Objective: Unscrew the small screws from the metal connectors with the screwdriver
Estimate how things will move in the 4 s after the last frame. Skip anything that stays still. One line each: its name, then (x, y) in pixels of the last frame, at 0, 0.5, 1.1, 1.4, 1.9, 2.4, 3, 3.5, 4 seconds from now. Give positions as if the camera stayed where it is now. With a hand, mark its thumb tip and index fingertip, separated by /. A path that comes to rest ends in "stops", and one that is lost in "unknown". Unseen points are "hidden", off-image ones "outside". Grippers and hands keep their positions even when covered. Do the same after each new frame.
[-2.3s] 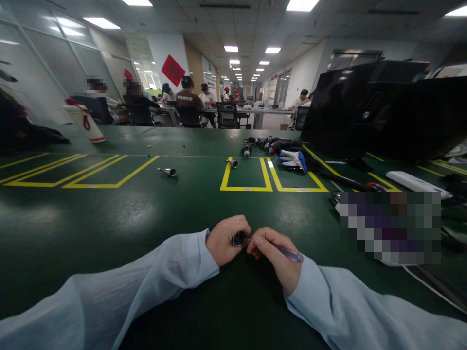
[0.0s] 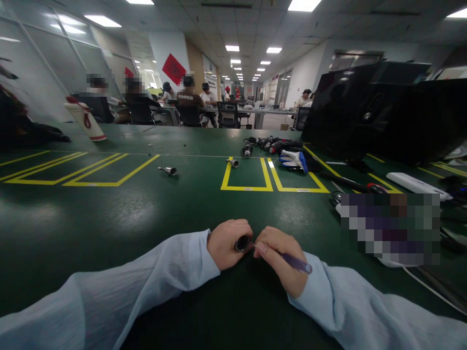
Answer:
purple-handled screwdriver: (287, 259) (286, 250) (290, 249) (282, 264) (270, 256) (256, 203) (257, 174) (262, 240) (286, 240)
cylindrical metal connector: (242, 243) (242, 245) (239, 241) (239, 238) (238, 234) (241, 190) (254, 174) stops
cylindrical metal connector: (169, 171) (169, 171) (169, 171) (169, 171) (169, 171) (169, 171) (171, 170) (177, 182) (241, 240)
left hand: (251, 246)/(248, 247) (251, 246)/(248, 249) (255, 244)/(247, 246) (254, 243)/(246, 245) (252, 238)/(249, 233) (217, 201)/(209, 174) (182, 174)/(172, 159) (186, 186)/(182, 183) (250, 251)/(248, 238)
right hand: (260, 245)/(258, 263) (259, 239)/(259, 260) (265, 239)/(261, 257) (258, 255)/(255, 264) (251, 248)/(251, 242) (246, 195)/(249, 194) (256, 176)/(257, 170) (241, 230)/(240, 236) (267, 242)/(265, 240)

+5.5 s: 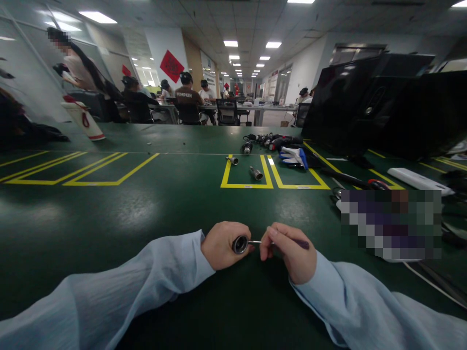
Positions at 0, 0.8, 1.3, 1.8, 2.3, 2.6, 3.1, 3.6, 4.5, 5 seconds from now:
purple-handled screwdriver: (285, 244) (284, 245) (277, 238) (284, 255) (277, 271) (281, 273) (286, 271) (258, 251) (244, 168) (229, 217)
cylindrical metal connector: (239, 245) (238, 244) (236, 237) (237, 238) (232, 232) (232, 234) (231, 232) (242, 245) (241, 177) (242, 176)
left hand: (253, 248)/(245, 250) (254, 247)/(244, 250) (251, 241)/(242, 243) (249, 238)/(241, 244) (250, 236)/(239, 240) (252, 238)/(240, 241) (251, 237)/(240, 237) (255, 257)/(261, 219) (232, 221)/(237, 209) (244, 266)/(253, 246)
right hand: (266, 230)/(263, 253) (267, 231)/(262, 251) (268, 224)/(266, 240) (264, 242)/(256, 259) (261, 264)/(254, 276) (261, 268)/(257, 282) (266, 269)/(266, 279) (245, 254)/(246, 251) (242, 178)/(239, 176) (218, 219)/(220, 216)

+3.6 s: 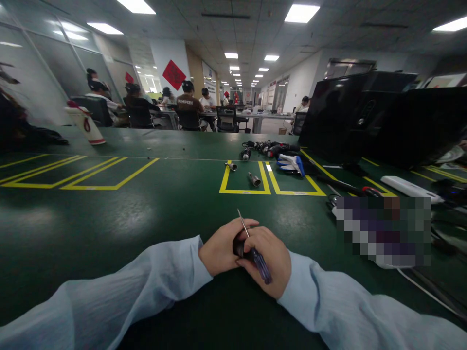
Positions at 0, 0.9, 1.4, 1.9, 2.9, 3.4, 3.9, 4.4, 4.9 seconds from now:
purple-handled screwdriver: (256, 256) (243, 174) (228, 222) (217, 276) (242, 193) (237, 184) (237, 225) (252, 253) (248, 256)
cylindrical metal connector: (240, 249) (240, 183) (241, 182) (241, 182) (239, 184) (236, 188) (231, 236) (232, 258) (232, 248)
left hand: (252, 262)/(259, 224) (230, 227)/(235, 214) (242, 272)/(251, 252) (243, 301)/(255, 255) (245, 261)/(237, 270) (246, 269)/(237, 275) (231, 248)/(225, 251) (242, 282)/(243, 251) (239, 263)/(237, 251)
right hand: (243, 260)/(244, 256) (241, 184)/(238, 182) (217, 224)/(219, 221) (204, 293)/(201, 276) (236, 194)/(236, 191) (236, 192)/(232, 185) (229, 229)/(231, 223) (243, 263)/(244, 252) (245, 262)/(239, 254)

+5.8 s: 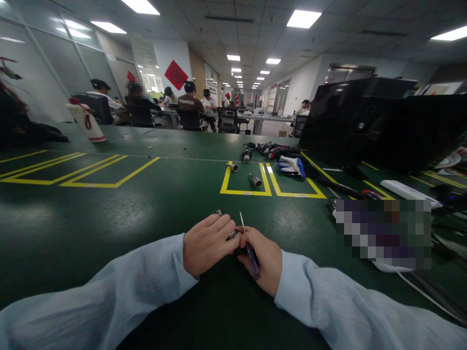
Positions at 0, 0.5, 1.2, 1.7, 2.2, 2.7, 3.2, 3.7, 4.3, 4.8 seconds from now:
purple-handled screwdriver: (250, 252) (282, 229) (273, 234) (276, 231) (273, 230) (277, 241) (279, 235) (275, 222) (276, 222) (280, 220)
cylindrical metal connector: (231, 234) (226, 218) (227, 222) stops
small metal screw: hidden (247, 250) (247, 247) (249, 246) (251, 245) (250, 241) (250, 238) (250, 234) (251, 239) (259, 237)
left hand: (236, 240)/(238, 238) (230, 227)/(232, 211) (235, 230)/(235, 215) stops
right hand: (246, 259)/(240, 250) (269, 219)/(263, 239) (258, 228)/(257, 245) (260, 228)/(260, 242) (253, 233)/(258, 243) (254, 226)/(246, 240) (259, 221)/(249, 239) (257, 210)/(255, 228) (258, 212)/(258, 232) (265, 209)/(264, 230)

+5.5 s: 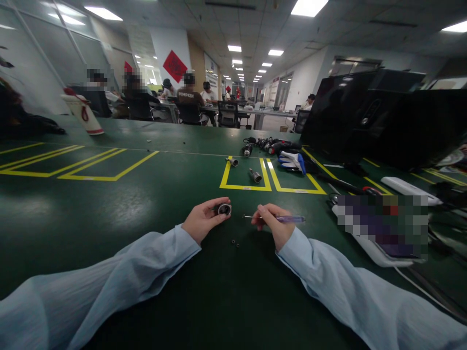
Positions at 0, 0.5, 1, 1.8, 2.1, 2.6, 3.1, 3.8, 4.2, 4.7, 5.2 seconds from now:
purple-handled screwdriver: (279, 219) (247, 234) (242, 245) (263, 218) (261, 220) (262, 217) (263, 214) (251, 222) (257, 231) (248, 236) (245, 240)
small metal screw: (233, 242) (233, 242) (233, 242) (233, 242) (233, 242) (232, 237) (228, 241) (224, 231) (222, 226) hidden hidden
left hand: (228, 216)/(228, 200) (228, 218)/(229, 203) (227, 216)/(228, 205) (225, 214)/(226, 206) (225, 215)/(227, 206) (225, 215)/(227, 207) (226, 216)/(228, 207) (225, 218)/(228, 208) (219, 221)/(227, 204) (224, 221)/(227, 204) (226, 215)/(224, 207)
right hand: (258, 205)/(255, 219) (233, 221)/(223, 222) (229, 224)/(225, 229) (246, 224)/(244, 231) (245, 228)/(241, 235) (246, 223)/(240, 231) (247, 224)/(238, 233) (238, 231)/(229, 241) (237, 225)/(228, 227) (234, 226)/(230, 226) (230, 229)/(227, 230)

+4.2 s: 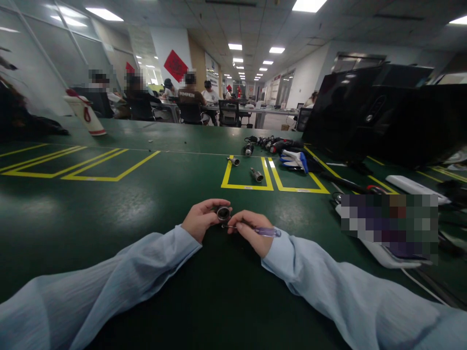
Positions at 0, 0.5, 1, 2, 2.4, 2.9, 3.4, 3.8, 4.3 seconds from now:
purple-handled screwdriver: (259, 231) (250, 236) (247, 240) (254, 234) (250, 235) (277, 227) (274, 234) (267, 235) (249, 239)
left hand: (221, 221)/(229, 204) (225, 221)/(229, 204) stops
right hand: (239, 226)/(230, 228) (235, 226)/(231, 226) (231, 230)/(228, 231) (235, 223)/(233, 228) (234, 225)/(230, 228) (260, 234)/(257, 236) (255, 241)/(252, 244) (248, 237)/(244, 241) (233, 225)/(227, 226)

